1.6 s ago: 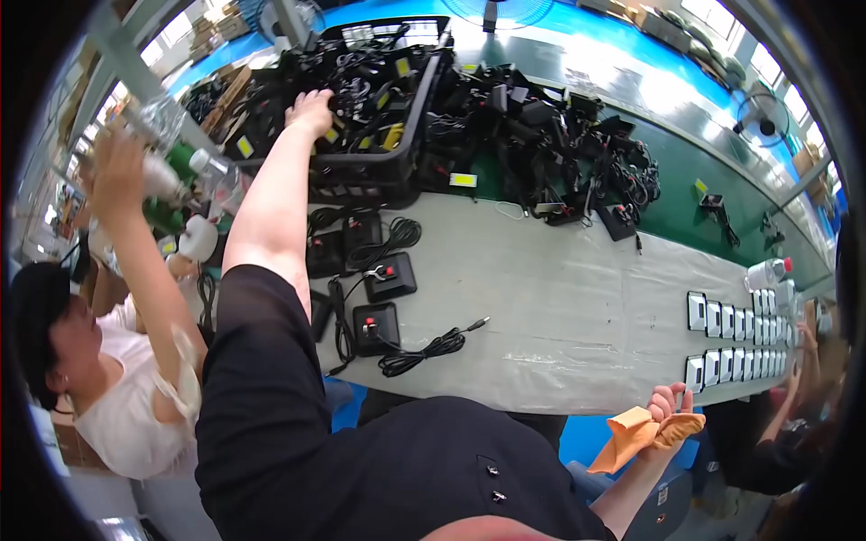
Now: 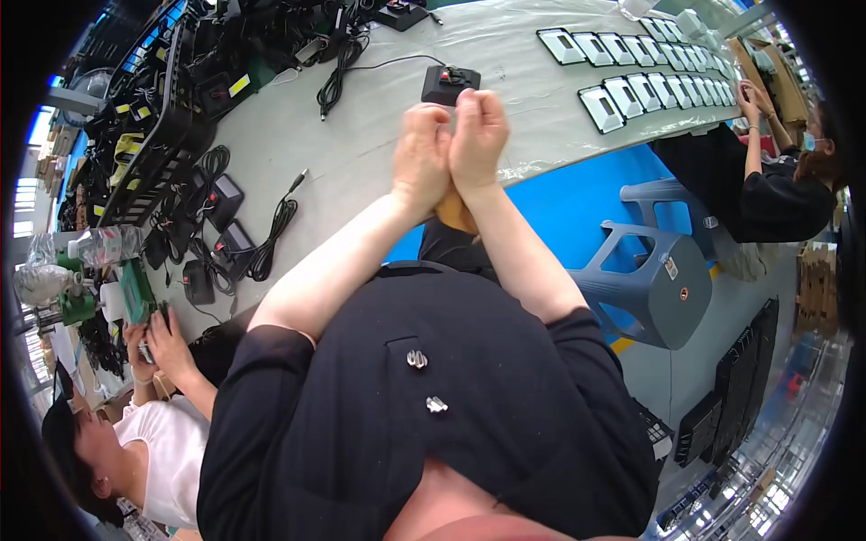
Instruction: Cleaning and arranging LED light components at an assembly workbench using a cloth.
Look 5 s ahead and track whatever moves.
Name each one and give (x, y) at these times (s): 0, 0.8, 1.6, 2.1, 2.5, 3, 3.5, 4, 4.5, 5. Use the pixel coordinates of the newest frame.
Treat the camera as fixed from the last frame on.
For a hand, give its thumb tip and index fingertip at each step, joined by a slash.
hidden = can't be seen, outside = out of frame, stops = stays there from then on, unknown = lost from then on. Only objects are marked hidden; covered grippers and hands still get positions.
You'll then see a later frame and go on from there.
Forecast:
orange cloth: (456, 212) (407, 167) (531, 176) (493, 149) (563, 173) (603, 207) (640, 220) (641, 209) (632, 198) (629, 214)
clear plastic bottle with white cap: (106, 245) (106, 245) (108, 236) (122, 125) (501, 84) (588, 120) (400, 55) (90, 226) (106, 239) (107, 238)
left hand: (449, 129)/(450, 120) (408, 95)/(427, 91) (130, 218)/(122, 255) (143, 149)/(104, 144) (423, 90)/(472, 50) (493, 98)/(563, 79) (442, 105)/(388, 53) (118, 211)/(92, 235) (127, 222)/(115, 252) (133, 197)/(114, 233)
right hand: (476, 97)/(467, 113) (424, 168)/(425, 86) (583, 123)/(536, 110) (527, 113)/(506, 87) (599, 154)/(582, 125) (638, 195)/(624, 167) (677, 217)/(673, 187) (681, 195)/(677, 173) (672, 179)/(667, 159) (667, 207)/(656, 171)

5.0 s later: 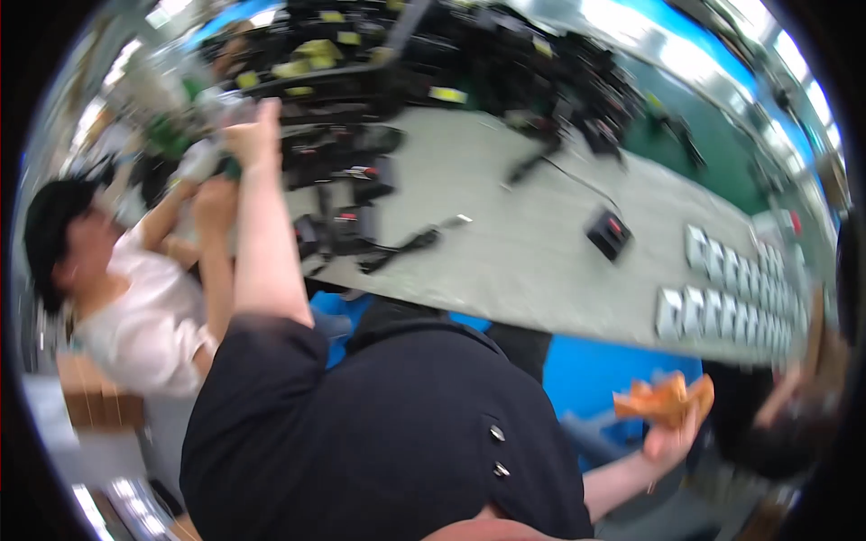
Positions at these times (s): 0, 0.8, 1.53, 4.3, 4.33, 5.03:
orange cloth: (663, 400) (690, 380) (677, 411) (612, 364) (611, 364) (617, 351)
black LED lamp with cable: (608, 233) (667, 268) (664, 289) (423, 186) stops
black LED lamp with cable: hidden hidden hidden (338, 22) (343, 26) outside
left hand: (278, 100)/(237, 113) (670, 250)/(679, 249) (651, 316)/(682, 263) (358, 40)/(355, 21) (349, 42)/(346, 17) outside
right hand: (693, 409)/(701, 378) (691, 385)/(699, 361) (702, 398)/(694, 393) (628, 328)/(639, 306) (630, 328)/(641, 306) (637, 321)/(647, 302)

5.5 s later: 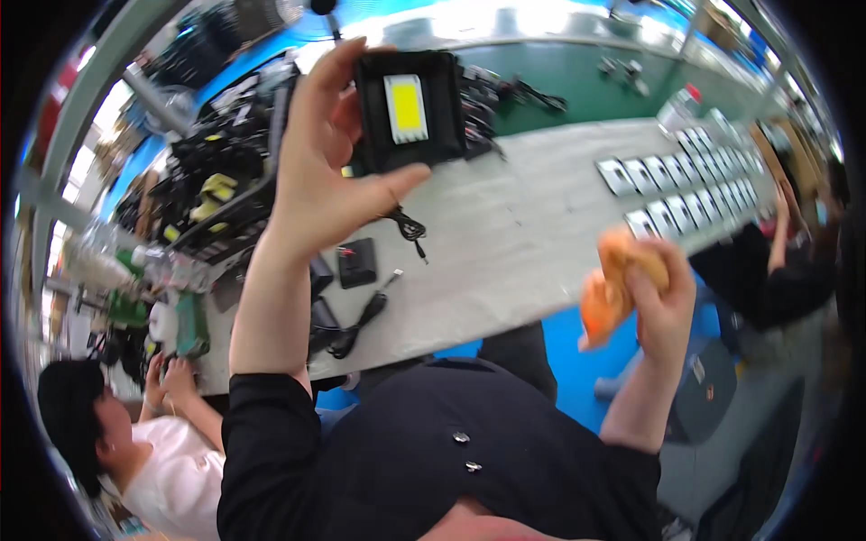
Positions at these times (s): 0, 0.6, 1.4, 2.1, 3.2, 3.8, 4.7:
orange cloth: (616, 281) (616, 274) (674, 353) (677, 361) (678, 370) (656, 362) (614, 340)
black LED lamp with cable: (407, 110) (623, 238) (524, 249) (480, 248) (616, 176) (483, 233) (382, 255)
left hand: (416, 168)/(351, 36) (595, 290)/(618, 188) (492, 258)/(530, 253) (493, 260)/(473, 225) (622, 187)/(609, 155) (492, 255)/(474, 211) (249, 122)/(239, 114)
right hand: (626, 272)/(630, 245) (620, 280)/(620, 263) (681, 334)/(687, 322) (686, 346)/(691, 338) (683, 359)/(686, 353) (665, 344)/(665, 337) (619, 313)/(620, 306)

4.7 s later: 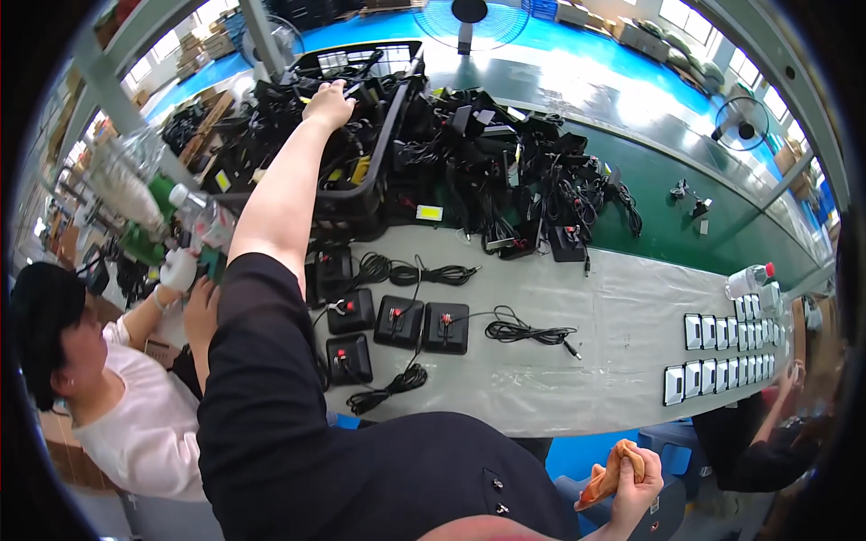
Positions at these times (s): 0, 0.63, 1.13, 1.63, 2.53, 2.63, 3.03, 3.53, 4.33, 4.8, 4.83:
orange cloth: (612, 473) (607, 458) (603, 482) (609, 504) (635, 377) (621, 386) (622, 385) (556, 445) (617, 492) (639, 534) (640, 535)
black LED lamp with cable: (338, 92) (277, 16) (342, 23) (436, 111) (611, 366) (608, 350) (613, 358) (597, 298) (644, 384) (648, 489) (645, 494)
black LED lamp with cable: hidden hidden (347, 218) (638, 261) hidden hidden hidden hidden (567, 378) stops
left hand: (348, 99)/(341, 84) (269, 40)/(262, 26) (347, 8)/outside unknown
right hand: (626, 454)/(629, 447) (619, 443)/(624, 436) (616, 467)/(622, 461) (619, 494)/(628, 487) (633, 375)/(644, 370) (617, 384)/(633, 377) (622, 380)/(630, 369) (552, 385)/(568, 369) (641, 452)/(638, 430) (700, 502)/(678, 511) (701, 505)/(678, 514)

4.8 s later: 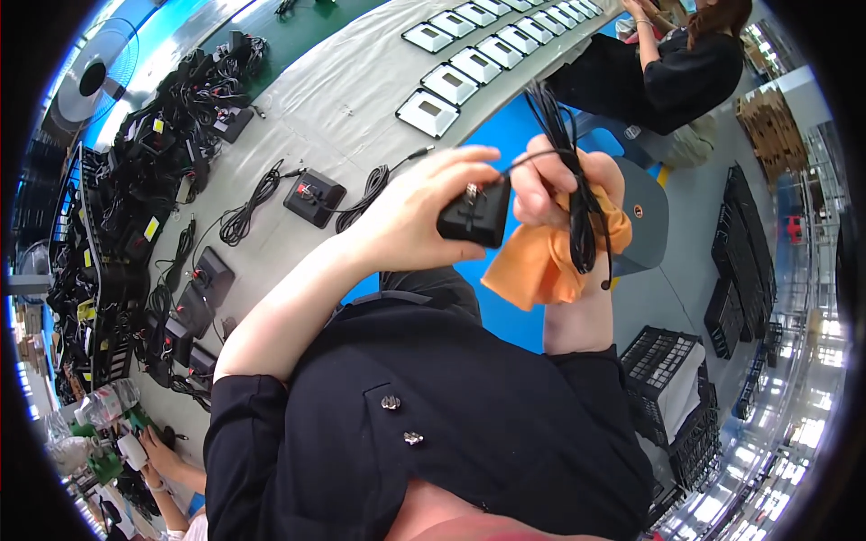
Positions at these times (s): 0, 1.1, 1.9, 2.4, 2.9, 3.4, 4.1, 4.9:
orange cloth: (547, 257) (521, 191) (495, 159) (336, 156) (364, 151) (507, 207) (395, 299) (502, 217)
black LED lamp with cable: (475, 210) (442, 108) (371, 122) (233, 208) (199, 245) stops
black LED lamp with cable: (314, 197) (314, 197) (314, 197) (314, 197) (314, 197) (322, 191) (305, 233) (400, 128)
left hand: (474, 251)/(496, 173) (453, 124)/(420, 94) (389, 131)/(376, 95) (252, 222)/(233, 181) (279, 212)/(258, 167) (330, 221)/(315, 190) (255, 238)/(225, 169) (434, 175)/(375, 81)
right hand: (594, 151)/(571, 189) (503, 127)/(491, 134) (454, 98)/(454, 101) (279, 136)/(279, 131) (335, 84)/(336, 82) (520, 168)/(519, 155) (373, 302)/(356, 273) (489, 171)/(479, 153)

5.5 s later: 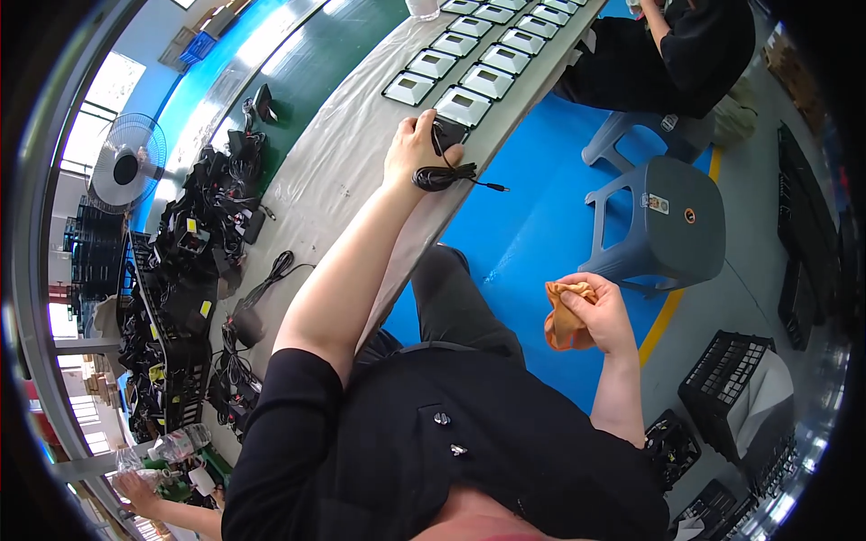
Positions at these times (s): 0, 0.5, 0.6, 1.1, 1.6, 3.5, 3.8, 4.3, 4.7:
orange cloth: (568, 314) (554, 313) (550, 315) (463, 301) (397, 253) (381, 322) (272, 330) (306, 325) (329, 303)
black LED lamp with cable: (448, 133) (451, 143) (451, 150) (366, 240) (360, 245) (291, 338) (291, 338) (302, 328) (312, 313)
left hand: (459, 151)/(431, 113) (461, 160)/(440, 120) (458, 160)/(439, 120) (382, 265)/(345, 221) (378, 271)/(344, 239) (308, 343)/(276, 316) (268, 395)/(230, 382) (297, 389)/(274, 370) (276, 361)/(236, 345)
right hand: (561, 292)/(557, 286) (544, 291)/(540, 285) (540, 293)/(536, 287) (412, 285)/(400, 244) (377, 261)/(376, 228) (338, 319)/(335, 288) (253, 338)/(235, 318) (310, 336)/(289, 319) (334, 320)/(304, 288)

